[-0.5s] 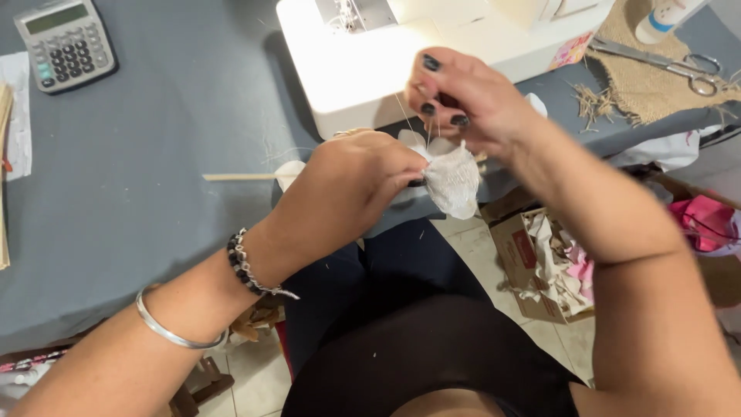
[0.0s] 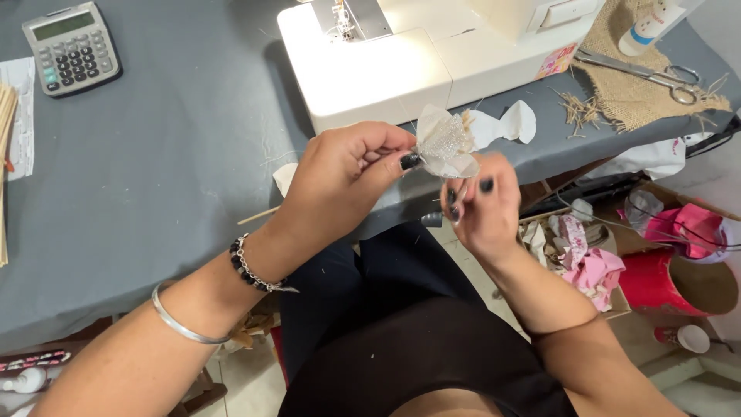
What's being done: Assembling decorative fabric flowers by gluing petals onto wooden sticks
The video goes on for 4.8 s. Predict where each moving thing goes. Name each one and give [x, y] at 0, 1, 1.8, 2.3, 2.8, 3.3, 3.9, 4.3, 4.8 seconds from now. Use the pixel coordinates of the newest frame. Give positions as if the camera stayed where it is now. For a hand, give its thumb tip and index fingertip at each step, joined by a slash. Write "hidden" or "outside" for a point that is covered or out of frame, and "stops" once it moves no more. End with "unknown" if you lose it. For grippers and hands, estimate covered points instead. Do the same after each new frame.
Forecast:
white fabric flower on wooden stick: [440, 145] [454, 182] [429, 155] [421, 178] [409, 149] [421, 169] [406, 199] [402, 193] [382, 132]
thin white thread: [441, 185] hidden [412, 200] [401, 134] [402, 188] [401, 201] [373, 133] [381, 142] hidden
left hand: [402, 158]/[416, 152] [421, 176]/[420, 188] [389, 161]/[403, 159] [374, 176]/[391, 169] [373, 163]/[388, 166] [382, 177]/[385, 189] [372, 198]/[380, 193] [368, 189]/[377, 185] [349, 157]/[363, 143]
right hand: [472, 184]/[465, 192] [412, 118]/[421, 145] [414, 250]/[413, 242] [404, 104]/[406, 120] [405, 219]/[410, 214] [394, 237]/[420, 236] [399, 107]/[391, 107] [410, 176]/[404, 169] [421, 177]/[417, 168]

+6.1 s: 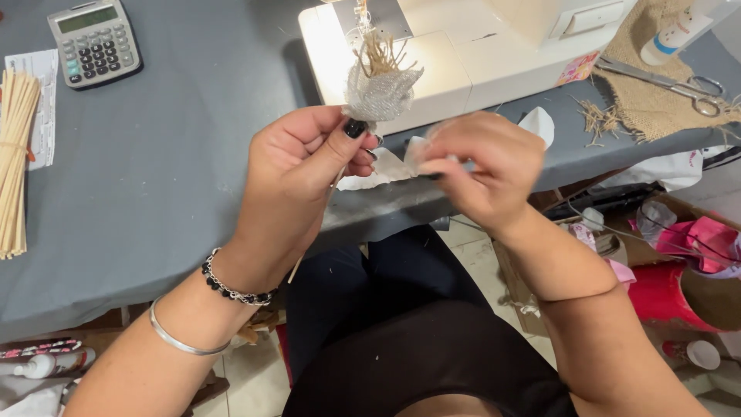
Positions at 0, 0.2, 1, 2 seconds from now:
white fabric flower on wooden stick: [376, 95] [392, 103] [405, 118] [404, 169]
white fabric petal: [419, 154] [401, 126] hidden hidden
left hand: [358, 131]/[370, 117] [372, 135]/[378, 127] [368, 142]/[379, 132] [369, 166]/[368, 176]
right hand: [429, 166]/[423, 166] [393, 146]/[394, 136] [440, 151]/[414, 157] [395, 150]/[408, 147]

